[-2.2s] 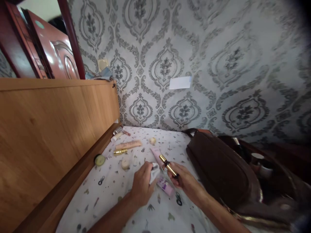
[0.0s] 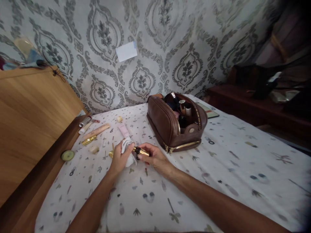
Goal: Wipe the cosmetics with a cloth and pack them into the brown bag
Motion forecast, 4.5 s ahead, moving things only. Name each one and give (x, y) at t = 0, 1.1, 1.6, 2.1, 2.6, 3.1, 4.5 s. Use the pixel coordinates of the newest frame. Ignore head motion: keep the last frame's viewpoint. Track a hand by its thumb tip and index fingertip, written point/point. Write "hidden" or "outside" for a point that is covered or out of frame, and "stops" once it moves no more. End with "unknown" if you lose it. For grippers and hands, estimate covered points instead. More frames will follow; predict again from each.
white wiping cloth: (128, 150) (132, 152) (133, 147) (136, 152) (135, 153) (132, 155) (126, 143)
gold and black cosmetic bottle: (140, 151) (141, 148) (143, 146) (142, 150) (143, 148) (145, 150) (140, 143)
left hand: (133, 143)/(131, 147) (133, 142)/(136, 146) (139, 148)/(138, 141) (143, 156)/(143, 147) (140, 157)/(142, 145) (133, 147)/(131, 139) (129, 143)/(130, 137)
right hand: (136, 155)/(137, 148) (142, 145)/(143, 147) (143, 147)/(141, 145) (141, 152)/(140, 150) (142, 151)/(139, 148) (148, 143)/(150, 145) (146, 141)/(148, 145)

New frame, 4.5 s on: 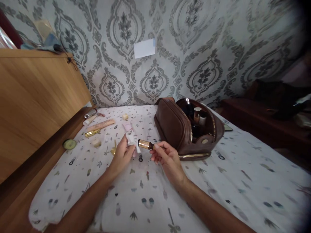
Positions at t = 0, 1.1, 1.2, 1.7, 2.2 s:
white wiping cloth: (132, 142) (144, 146) (146, 154) (142, 152) (138, 151)
gold and black cosmetic bottle: (147, 145) (144, 156) (144, 156) (145, 156) (147, 157)
left hand: (135, 142)/(136, 137) (141, 148)/(147, 141) (147, 157)/(149, 146) (140, 149)/(143, 148) (139, 155)/(143, 149)
right hand: (154, 144)/(155, 148) (147, 152)/(150, 156) (150, 149)/(152, 155) (148, 154)/(147, 153) (150, 153)/(150, 158)

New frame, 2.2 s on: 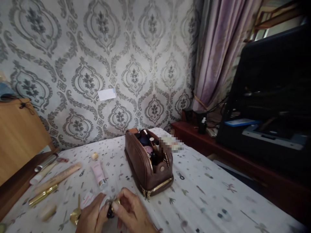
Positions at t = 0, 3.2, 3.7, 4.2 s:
white wiping cloth: (104, 203) (128, 197) (126, 198) (123, 214)
gold and black cosmetic bottle: (111, 209) (138, 199) (136, 207) (132, 217)
left hand: (105, 208)/(111, 196) (127, 198)/(132, 197) (125, 195)/(128, 212) (124, 195)/(128, 210)
right hand: (113, 204)/(117, 208) (142, 198)/(142, 198) unknown

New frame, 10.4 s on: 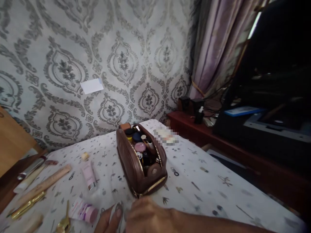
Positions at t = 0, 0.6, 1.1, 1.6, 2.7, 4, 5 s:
white wiping cloth: hidden (121, 220) (98, 225) (65, 221) (47, 216) outside (85, 220)
small round cream-yellow jar: (85, 156) (85, 156) (85, 156) (85, 156) (73, 167) (77, 231) (97, 214)

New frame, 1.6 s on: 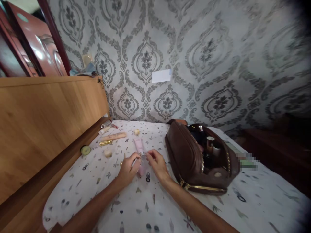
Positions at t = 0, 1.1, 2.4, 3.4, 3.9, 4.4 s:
white wiping cloth: (136, 162) (123, 153) (132, 180) (148, 170) (140, 167) (140, 167)
small round cream-yellow jar: (137, 132) (135, 135) (140, 173) (152, 174) (146, 171) (149, 166)
left hand: (141, 159)/(141, 164) (119, 142)/(124, 142) (139, 158)/(138, 167) (145, 170)/(152, 164) (140, 162)/(143, 166) unknown
right hand: (147, 153)/(147, 156) (133, 136)/(134, 132) (136, 178)/(138, 165) (143, 173)/(149, 172) (141, 175)/(145, 169) (145, 169)/(147, 160)

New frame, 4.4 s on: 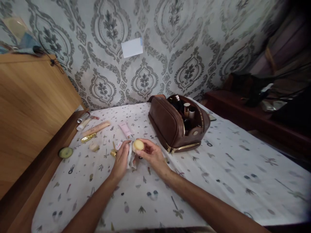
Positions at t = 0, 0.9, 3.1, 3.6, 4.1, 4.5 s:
white wiping cloth: (130, 150) (131, 150) hidden hidden (136, 151) (125, 146)
small round cream-yellow jar: (138, 146) (137, 149) (175, 100) (174, 100) stops
right hand: (135, 151)/(136, 141) (139, 146)/(137, 150) (177, 101)/(172, 99) unknown

